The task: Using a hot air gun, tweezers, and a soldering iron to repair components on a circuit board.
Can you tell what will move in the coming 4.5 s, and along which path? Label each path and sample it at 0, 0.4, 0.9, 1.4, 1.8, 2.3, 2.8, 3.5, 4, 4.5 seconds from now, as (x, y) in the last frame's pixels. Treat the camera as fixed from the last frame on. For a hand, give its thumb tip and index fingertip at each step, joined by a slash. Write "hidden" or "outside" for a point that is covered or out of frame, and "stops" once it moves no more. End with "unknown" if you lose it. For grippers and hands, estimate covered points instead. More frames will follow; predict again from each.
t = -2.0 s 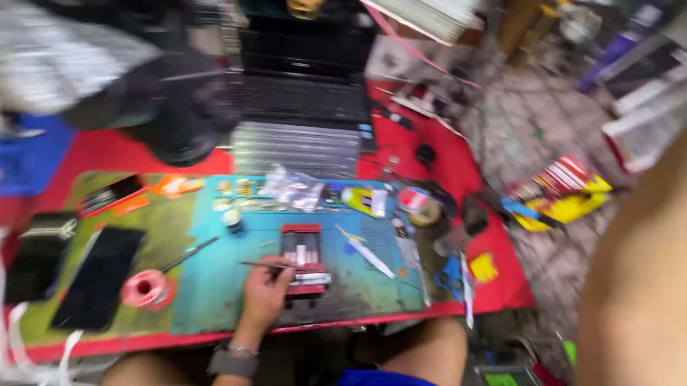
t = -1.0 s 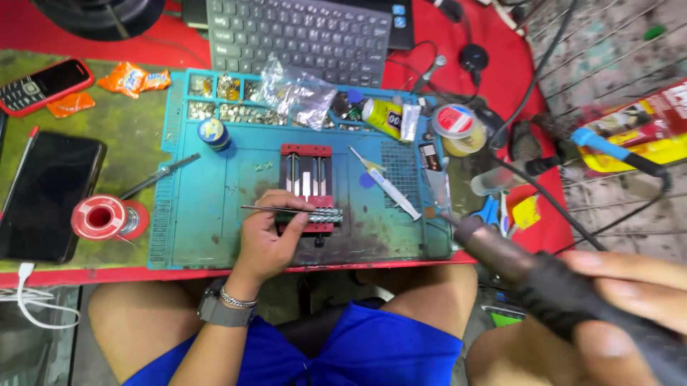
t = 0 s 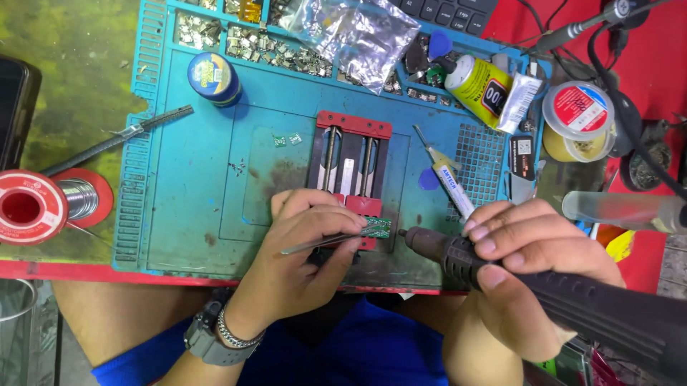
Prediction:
black hot air gun: (547, 292) (522, 268) (516, 282) (514, 276) (517, 269) stops
right hand: (488, 267)/(518, 267) (483, 256)/(503, 247) (476, 277)/(497, 268) (476, 270)/(497, 262) (481, 264)/(501, 256) stops

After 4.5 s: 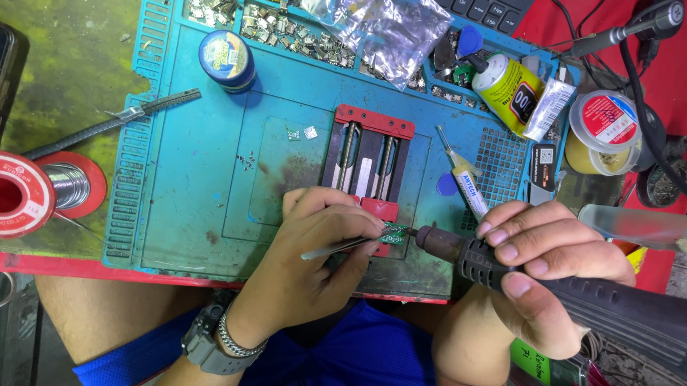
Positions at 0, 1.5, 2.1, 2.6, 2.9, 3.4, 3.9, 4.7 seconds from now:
black hot air gun: (554, 292) (546, 279) (534, 277) (540, 269) (539, 266) (545, 262) (555, 259) (554, 259)
right hand: (514, 282)/(538, 272) (519, 275)/(545, 262) (505, 269)/(529, 260) (500, 259)/(530, 250) (495, 255)/(525, 246) (499, 255)/(528, 247) (512, 253)/(537, 242) (509, 252)/(536, 242)

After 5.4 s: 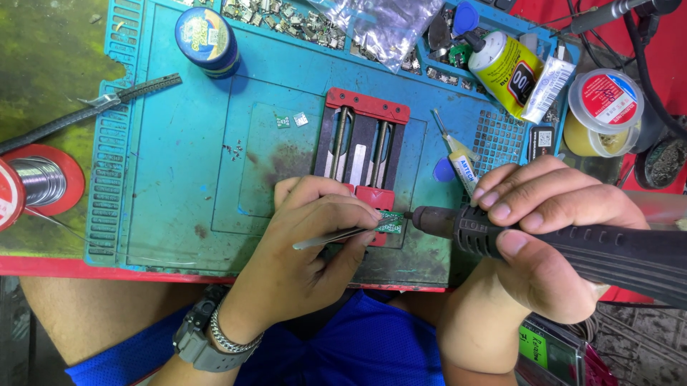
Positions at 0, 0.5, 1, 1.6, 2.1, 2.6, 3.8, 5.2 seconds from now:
black hot air gun: (553, 244) (554, 248) (553, 245) (554, 245) (554, 246) (548, 253) (550, 251) (541, 274)
right hand: (509, 237)/(536, 227) (511, 241)/(535, 229) (509, 239)/(537, 226) (511, 240)/(536, 228) (512, 240)/(536, 229) (506, 252)/(531, 237) (509, 246)/(536, 234) (499, 266)/(527, 258)

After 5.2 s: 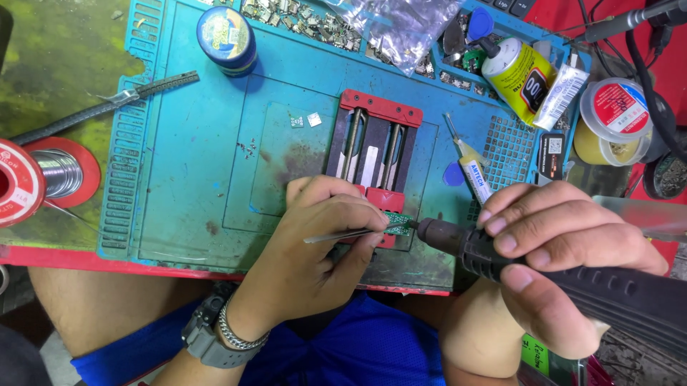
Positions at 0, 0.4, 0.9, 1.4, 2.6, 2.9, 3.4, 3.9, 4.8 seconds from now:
black hot air gun: (554, 279) (557, 270) (557, 264) (556, 264) (559, 263) stops
right hand: (511, 270)/(540, 262) (512, 259)/(544, 253) (514, 256)/(544, 249) (514, 257)/(544, 248) (518, 258)/(546, 247) (518, 254)/(548, 244) stops

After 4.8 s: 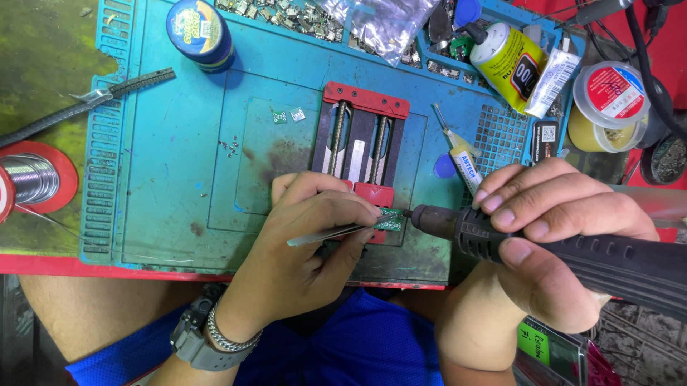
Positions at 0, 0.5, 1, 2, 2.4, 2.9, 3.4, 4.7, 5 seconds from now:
black hot air gun: (553, 252) (554, 253) (551, 253) (547, 253) (548, 254) (548, 253) (541, 257) (536, 253) (534, 252)

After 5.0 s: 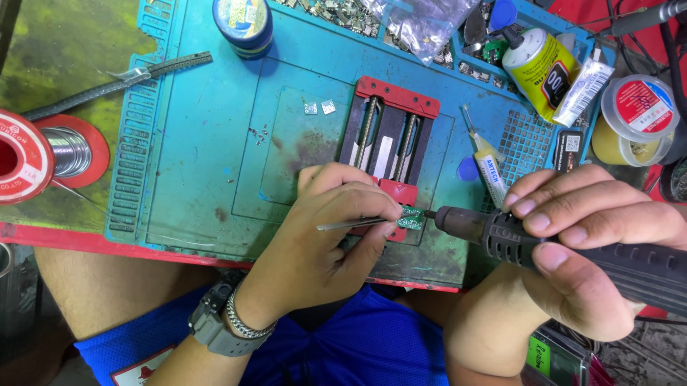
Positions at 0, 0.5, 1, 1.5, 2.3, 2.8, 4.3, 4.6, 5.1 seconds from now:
black hot air gun: (567, 257) (568, 258) (568, 259) (566, 309) (536, 279) (543, 268) (556, 255) stops
right hand: (547, 254)/(581, 240) (550, 254)/(587, 240) (548, 255)/(578, 243) (534, 286)/(557, 291) (509, 258)/(541, 263) (524, 257)/(555, 246) (548, 253)/(577, 233) (548, 247)/(572, 231) (547, 255)/(580, 235)

